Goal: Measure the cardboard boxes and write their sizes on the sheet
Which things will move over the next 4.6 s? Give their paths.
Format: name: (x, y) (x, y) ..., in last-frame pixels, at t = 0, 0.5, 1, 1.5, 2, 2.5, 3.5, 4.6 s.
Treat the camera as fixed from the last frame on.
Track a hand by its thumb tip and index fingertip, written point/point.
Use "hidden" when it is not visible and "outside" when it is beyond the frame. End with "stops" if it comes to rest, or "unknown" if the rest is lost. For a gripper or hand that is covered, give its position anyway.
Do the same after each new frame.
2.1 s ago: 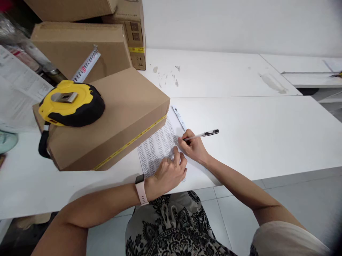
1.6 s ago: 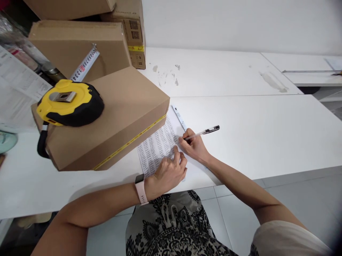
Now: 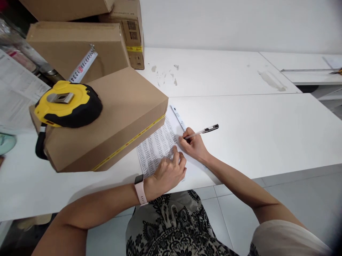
yellow and black tape measure: (69, 105) (69, 105) (69, 105) (69, 105) (69, 105) (76, 104) (59, 107) outside
black and clear pen: (200, 132) (200, 132) (201, 131) (201, 132) (209, 137) (197, 157) stops
left hand: (185, 167)/(180, 153) (184, 166)/(180, 153) (185, 167)/(180, 153) (184, 167)/(180, 153) (185, 168)/(181, 154) (87, 123)/outside outside/(35, 96) outside
right hand: (179, 138)/(184, 141) (179, 138)/(185, 141) (180, 137)/(186, 140) (180, 137)/(186, 140) (188, 129)/(188, 128) (202, 125)/(197, 113) (179, 86)/(166, 85) (133, 84)/(128, 86)

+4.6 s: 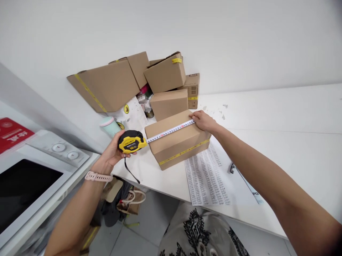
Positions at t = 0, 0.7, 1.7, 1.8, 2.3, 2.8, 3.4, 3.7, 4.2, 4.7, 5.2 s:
yellow and black tape measure: (131, 142) (128, 145) (128, 145) (128, 145) (127, 146) (128, 145) (193, 197) (209, 184) (220, 186) (212, 192) (158, 181)
cardboard box with yellow tape stripe: (177, 139) (177, 139) (178, 139) (178, 138) (178, 139) (178, 139) (170, 143) (170, 143) (170, 143) (170, 143) (176, 138)
left hand: (126, 131)/(134, 137) (122, 135)/(132, 141) (122, 135)/(132, 142) (122, 135)/(132, 142) (120, 136)/(131, 143) (120, 136)/(131, 142) (182, 204)/(191, 176) (192, 184)/(200, 167) (204, 184)/(208, 163) (201, 201)/(200, 168) (153, 191)/(148, 164)
right hand: (193, 116)/(189, 118) (195, 116)/(188, 116) (196, 114)/(191, 114) (197, 115)/(191, 113) (197, 116)/(190, 115) (196, 117)/(191, 118) (170, 111)/(170, 111) (166, 118)/(165, 117) (168, 121)/(168, 120) (169, 103)/(170, 109) (208, 127)/(200, 131)

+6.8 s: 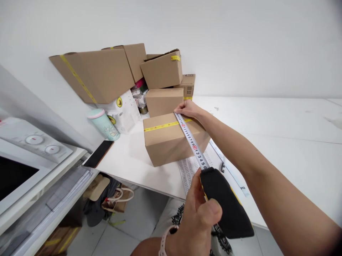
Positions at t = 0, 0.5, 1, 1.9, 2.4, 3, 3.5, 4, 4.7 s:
yellow and black tape measure: (226, 203) (225, 203) (159, 198) (154, 150) (156, 119) (168, 119) (163, 117) stops
cardboard box with yellow tape stripe: (175, 139) (175, 139) (175, 139) (179, 125) (176, 124) stops
black and clear pen: (222, 167) (222, 167) (222, 167) (222, 167) (233, 161) (269, 142) (245, 168) (238, 164) (232, 165)
paper sheet with rows of numbers: (206, 174) (206, 174) (206, 174) (206, 174) (206, 174) (206, 174) (203, 171) (200, 171) (199, 171)
left hand: (222, 202)/(222, 174) (223, 206)/(220, 172) (151, 211)/(153, 165) (157, 152)/(156, 141) (165, 116)/(159, 106) (185, 128)/(186, 118) (196, 189)/(205, 163) (204, 162)/(206, 162) (204, 166)/(205, 163)
right hand: (175, 112)/(176, 114) (174, 112)/(176, 114) (203, 87)/(198, 94) (205, 136)/(208, 120) (220, 150)/(227, 154) (251, 145)/(246, 141) (222, 163)/(220, 164) (214, 163)/(221, 169) (211, 164)/(218, 170)

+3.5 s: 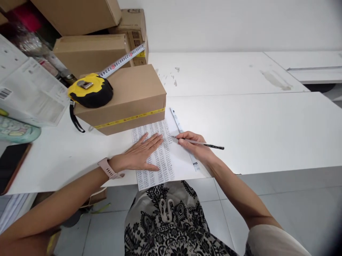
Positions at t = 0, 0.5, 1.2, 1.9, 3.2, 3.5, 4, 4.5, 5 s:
black and clear pen: (199, 143) (193, 137) (188, 139) (188, 139) (190, 138) stops
left hand: (160, 170)/(165, 140) (165, 139)/(166, 139) (166, 143)/(166, 140) stops
right hand: (180, 139)/(179, 139) (174, 139)/(180, 142) stops

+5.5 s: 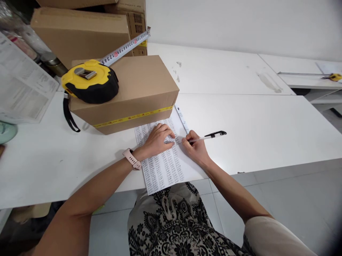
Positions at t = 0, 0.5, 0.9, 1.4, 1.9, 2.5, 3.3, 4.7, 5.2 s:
yellow and black tape measure: (90, 82) (90, 82) (90, 82) (90, 82) (89, 79) (65, 80) (25, 85) (31, 126) (156, 149)
black and clear pen: (205, 137) (206, 136) (205, 137) (209, 142) (197, 146) stops
left hand: (172, 142)/(173, 140) (172, 142)/(173, 140) (172, 142)/(173, 140) (173, 141)/(175, 139) (103, 94)/(66, 60) (71, 86)/(15, 49) outside/(11, 74) outside/(18, 116) (158, 162)/(160, 142)
right hand: (182, 139)/(189, 143) (183, 139)/(190, 142) (183, 139)/(189, 143) (199, 130)/(197, 126) (206, 131)/(203, 117) (210, 128)/(209, 117) (182, 72)/(173, 62) (164, 48)/(162, 36) (129, 52)/(121, 44)

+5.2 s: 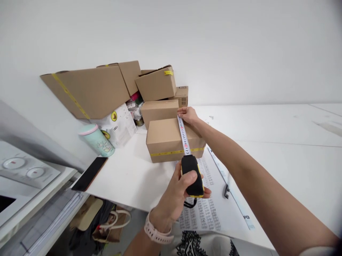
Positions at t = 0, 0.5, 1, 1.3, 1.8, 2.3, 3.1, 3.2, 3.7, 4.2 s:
yellow and black tape measure: (192, 176) (196, 170) (197, 172) (192, 173) (176, 179) (140, 157) (191, 199) (200, 188) (207, 174) (211, 178)
left hand: (195, 171)/(195, 166) (199, 160)/(199, 160) (198, 163)/(201, 162) (192, 162)/(199, 164) (174, 173)/(185, 166) (139, 160)/(144, 146) (186, 202)/(195, 171) (198, 187)/(206, 171) (205, 164)/(211, 163) (212, 169)/(216, 165)
right hand: (180, 115)/(177, 113) (179, 117)/(177, 115) (178, 119)/(179, 118) (178, 119)/(179, 118) (187, 101)/(185, 105) (203, 148)/(198, 139) (196, 109)/(191, 107) (187, 106)/(182, 106) (178, 114)/(180, 117) (178, 116)/(178, 118)

